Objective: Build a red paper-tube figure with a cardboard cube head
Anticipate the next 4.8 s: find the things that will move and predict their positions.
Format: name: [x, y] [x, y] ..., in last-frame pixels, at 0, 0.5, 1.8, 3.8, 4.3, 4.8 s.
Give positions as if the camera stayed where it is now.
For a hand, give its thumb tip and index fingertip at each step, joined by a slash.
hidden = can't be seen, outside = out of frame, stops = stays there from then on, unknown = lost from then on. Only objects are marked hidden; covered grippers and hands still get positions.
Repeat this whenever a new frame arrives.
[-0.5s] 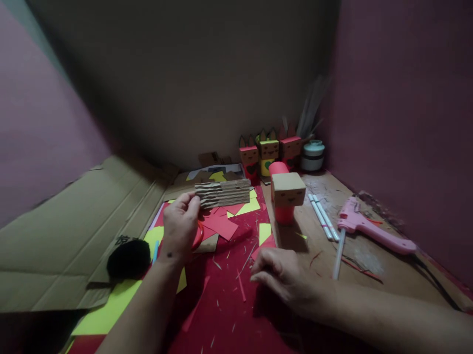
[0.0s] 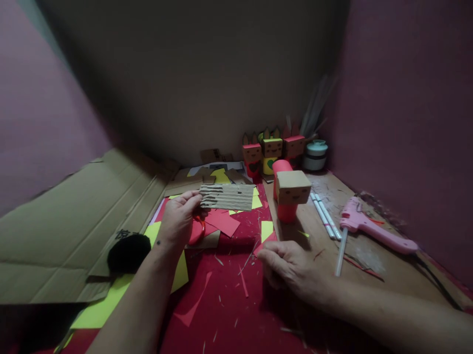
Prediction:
rectangular brown cardboard strip: [226, 198] [243, 235] [243, 224] [246, 227] [232, 204] [228, 217]
scissors with red and yellow handles: [196, 230] [196, 230] [196, 230] hidden [196, 289] [211, 285]
left hand: [207, 197]/[208, 198] [224, 208]/[228, 206] [244, 223]/[245, 229] unknown
right hand: [252, 254]/[270, 274] [261, 239]/[256, 251] [259, 247]/[260, 245] [261, 239]/[265, 239] [244, 221]/[243, 214] [239, 234]/[238, 220]

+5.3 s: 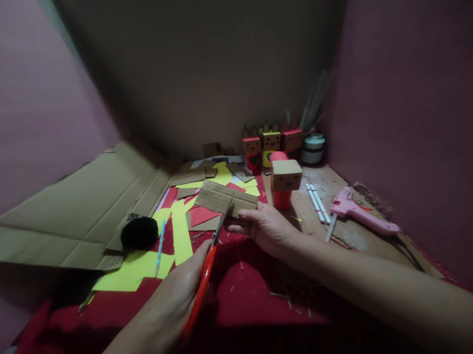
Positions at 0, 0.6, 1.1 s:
left hand: [231, 237]/[239, 252] [228, 246]/[233, 256] [233, 242]/[235, 244]
right hand: [235, 214]/[232, 203] [235, 214]/[232, 208] [235, 212]/[237, 211]

